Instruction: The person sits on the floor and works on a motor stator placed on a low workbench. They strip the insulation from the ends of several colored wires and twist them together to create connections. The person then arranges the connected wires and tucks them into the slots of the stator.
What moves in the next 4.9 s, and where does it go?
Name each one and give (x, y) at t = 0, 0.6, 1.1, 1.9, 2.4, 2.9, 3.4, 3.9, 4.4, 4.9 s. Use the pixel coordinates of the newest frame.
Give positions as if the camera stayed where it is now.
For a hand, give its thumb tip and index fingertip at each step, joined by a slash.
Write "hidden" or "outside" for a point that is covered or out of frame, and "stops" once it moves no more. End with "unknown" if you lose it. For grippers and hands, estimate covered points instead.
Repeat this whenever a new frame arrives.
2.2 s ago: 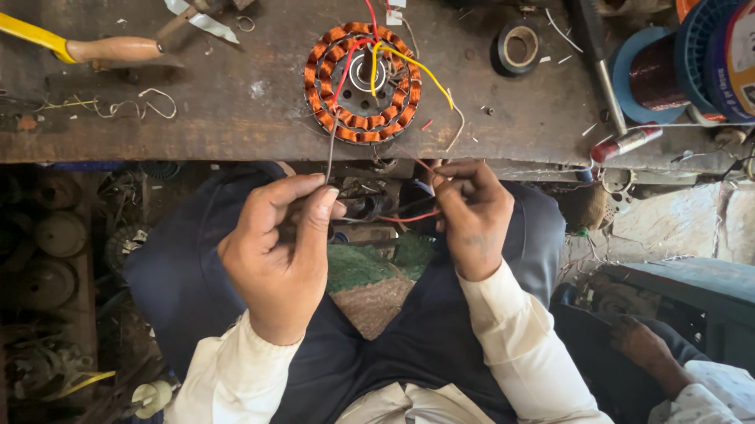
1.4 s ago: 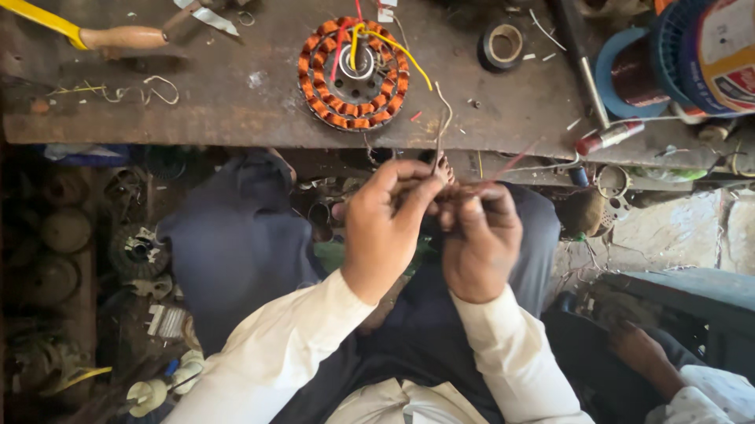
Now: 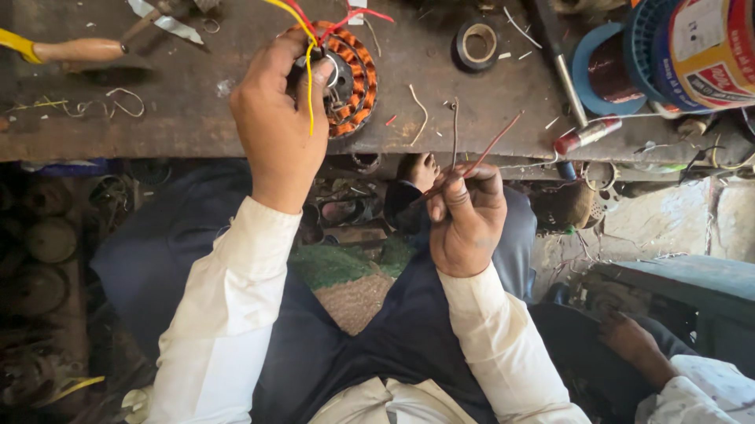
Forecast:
copper-wound motor stator: (330, 80) (325, 82) (324, 84) (318, 106) stops
gray test lead wire: (454, 157) (456, 156) (456, 157) (317, 190) (328, 184) (331, 173) (331, 173) (332, 174) (346, 180) (349, 180)
red test lead wire: (478, 163) (480, 160) (478, 164) (379, 214) (451, 165) (438, 163) (434, 157) (423, 155) stops
left hand: (322, 63)/(307, 33) (318, 64)/(316, 32) (306, 95)/(292, 80) (330, 207)/(343, 210) (326, 199)/(334, 200) (330, 188)/(337, 188) (331, 189)/(340, 188) (333, 190)/(343, 189) (345, 193)/(353, 193) (347, 196)/(355, 196)
right hand: (456, 182)/(464, 175) (459, 177)/(467, 173) (458, 181)/(466, 175) (398, 206)/(407, 198) (439, 182)/(457, 166) (430, 181)/(447, 170) (428, 176)/(441, 165) (419, 173)/(433, 162) stops

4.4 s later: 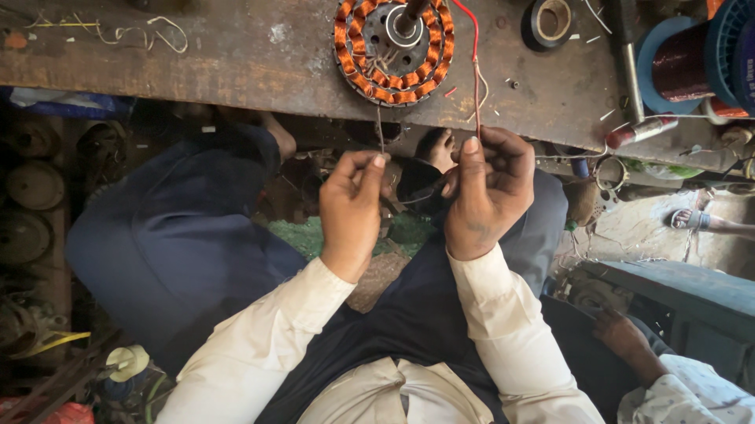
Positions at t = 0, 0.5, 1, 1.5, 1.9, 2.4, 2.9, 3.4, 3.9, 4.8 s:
gray test lead wire: (382, 145) (384, 145) (386, 147) (386, 146) (385, 145) (392, 147) (377, 142) (356, 134) (358, 140) (408, 146)
red test lead wire: (478, 125) (478, 125) (479, 127) (477, 126) (474, 127) (473, 128) (476, 129) (474, 130) (472, 132) (506, 104)
left hand: (380, 159)/(387, 161) (381, 163)/(388, 165) (384, 162)/(391, 164) (385, 162)/(390, 162) (383, 161)/(389, 161) (388, 166)/(394, 165) (371, 159)/(377, 160) (351, 152)/(358, 150) (357, 160)/(362, 159) (401, 165)/(405, 163)
right hand: (473, 144)/(485, 135) (473, 143)/(486, 135) (473, 145)/(486, 136) (474, 144)/(486, 135) (478, 144)/(486, 138) (477, 145)/(483, 140) (479, 146)/(486, 140) (477, 148)/(485, 142) (473, 148)/(482, 144) (511, 120)/(512, 115)

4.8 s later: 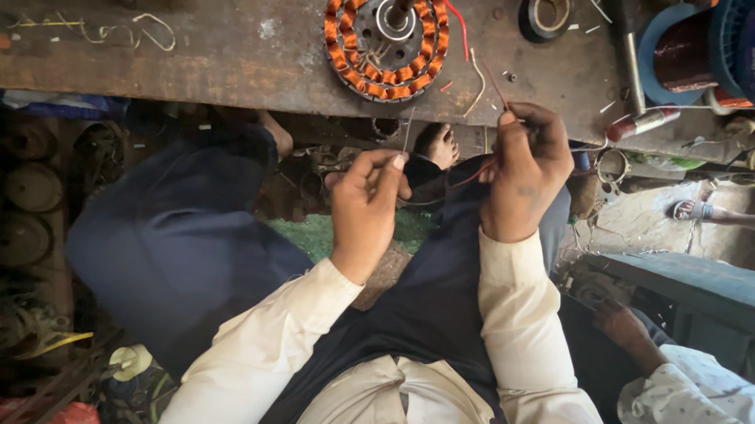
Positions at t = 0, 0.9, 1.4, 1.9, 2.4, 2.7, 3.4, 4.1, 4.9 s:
copper-wound motor stator: (386, 40) (386, 40) (386, 40) (386, 40) (386, 40) (386, 40) (386, 40) (413, 14) (380, 38)
gray test lead wire: (405, 144) (413, 136) (413, 136) (412, 136) (387, 136) (400, 138) (443, 130) (507, 116) (527, 117)
red test lead wire: (503, 100) (479, 97) (486, 92) (483, 91) (491, 93) (486, 95) (475, 141) (537, 125) (553, 130)
left hand: (398, 162)/(403, 161) (407, 152)/(412, 150) (405, 152)/(410, 149) (408, 150)/(413, 148) (380, 153)/(388, 151) (391, 153)/(399, 153) (438, 150)/(435, 142) outside outside
right hand: (508, 116)/(508, 111) (487, 112)/(490, 106) (492, 106)/(495, 100) (489, 106)/(493, 98) (496, 109)/(500, 101) (493, 111)/(497, 103) (460, 165)/(459, 159) (519, 147)/(519, 143) (536, 149)/(534, 144)

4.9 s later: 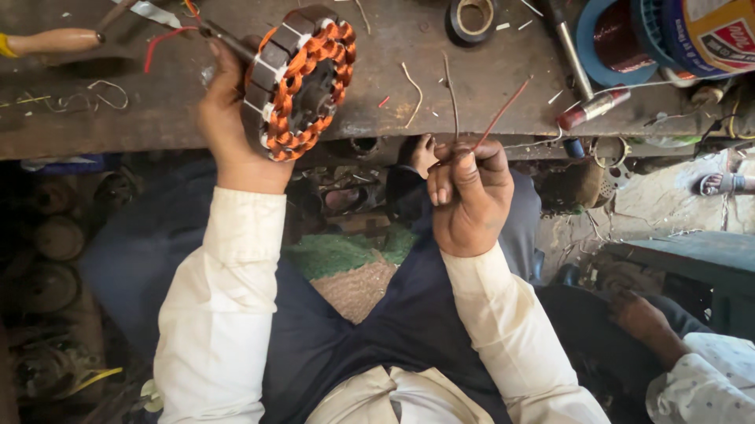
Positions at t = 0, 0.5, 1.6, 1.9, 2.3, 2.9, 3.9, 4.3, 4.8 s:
copper-wound motor stator: (302, 85) (289, 102) (319, 79) (314, 65) (311, 72) (311, 92) stops
gray test lead wire: (457, 130) (458, 132) (475, 130) (471, 129) (468, 130) (466, 132) (458, 135) (397, 162) (309, 179)
red test lead wire: (483, 138) (485, 141) (504, 139) (502, 138) (498, 138) (493, 141) (488, 142) (416, 171) (421, 157)
left hand: (209, 44)/(249, 43) (192, 60)/(242, 55) (256, 26)/(274, 42) (263, 18)/(253, 47) (250, 41)/(246, 68) (250, 126)/(241, 133) (370, 137)/(363, 142) (380, 191)/(386, 184) (317, 196)/(327, 197)
right hand: (470, 159)/(469, 154) (471, 162)/(476, 155) (488, 162)/(485, 155) (485, 160)/(483, 155) (483, 162)/(482, 156) (480, 160)/(479, 155) (474, 165)/(473, 157) (416, 182)/(418, 180) (414, 177)/(416, 166)

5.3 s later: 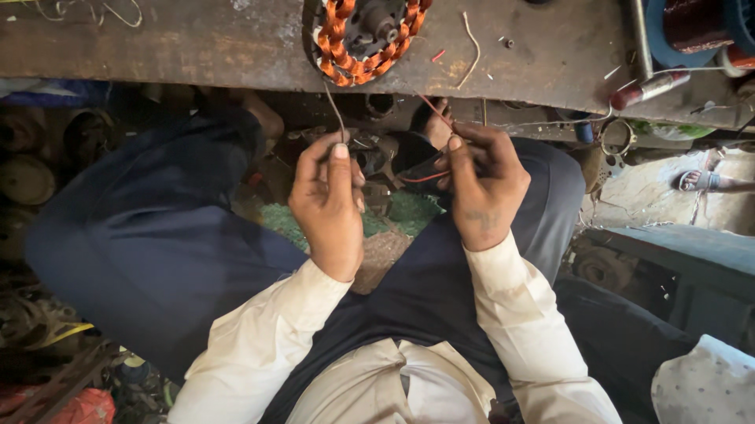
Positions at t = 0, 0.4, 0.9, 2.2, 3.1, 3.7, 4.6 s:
gray test lead wire: (342, 132) (347, 134) (351, 134) (356, 137) (389, 145) (393, 146) (381, 146)
red test lead wire: (445, 121) (443, 119) (448, 119) (467, 98) (435, 135) (441, 124) (436, 121)
left hand: (341, 151)/(341, 138) (347, 152)/(348, 140) (349, 152)/(352, 141) (354, 155)/(359, 145) (381, 169)/(384, 157) (384, 171)/(388, 158) (375, 167)/(381, 160)
right hand: (455, 140)/(459, 128) (450, 135)/(454, 123) (462, 135)/(466, 125) (478, 112)/(479, 104) (457, 144)/(462, 136) (458, 136)/(464, 129) (461, 136)/(466, 126)

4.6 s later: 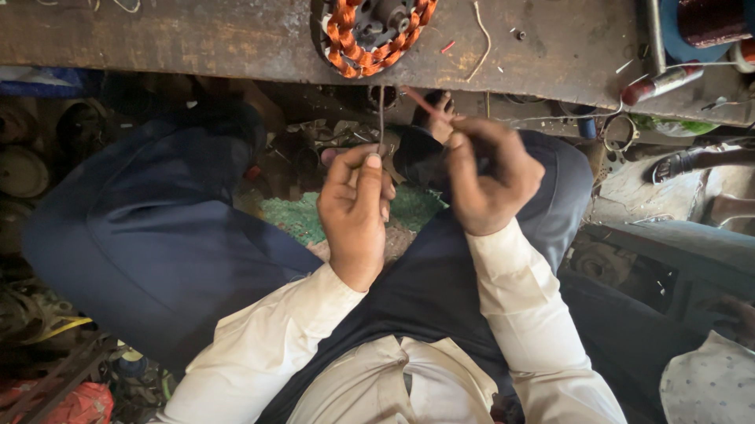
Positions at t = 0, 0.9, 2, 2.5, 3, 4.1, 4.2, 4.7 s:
gray test lead wire: (381, 139) (342, 134) (347, 136) (360, 136) (362, 134) (352, 137) (348, 140) (345, 137)
red test lead wire: (439, 114) (456, 108) (450, 112) (463, 109) (477, 102) stops
left hand: (375, 161)/(381, 154) (344, 154)/(349, 147) (349, 155)/(354, 144) (358, 155)/(363, 142) (359, 153)/(366, 142) (348, 157)/(354, 144) (344, 160)/(346, 143) (342, 157)/(343, 134)
right hand: (464, 129)/(470, 119) (470, 121)/(473, 113) (465, 125)/(469, 118) (477, 119)/(481, 112) (488, 112)/(493, 104) stops

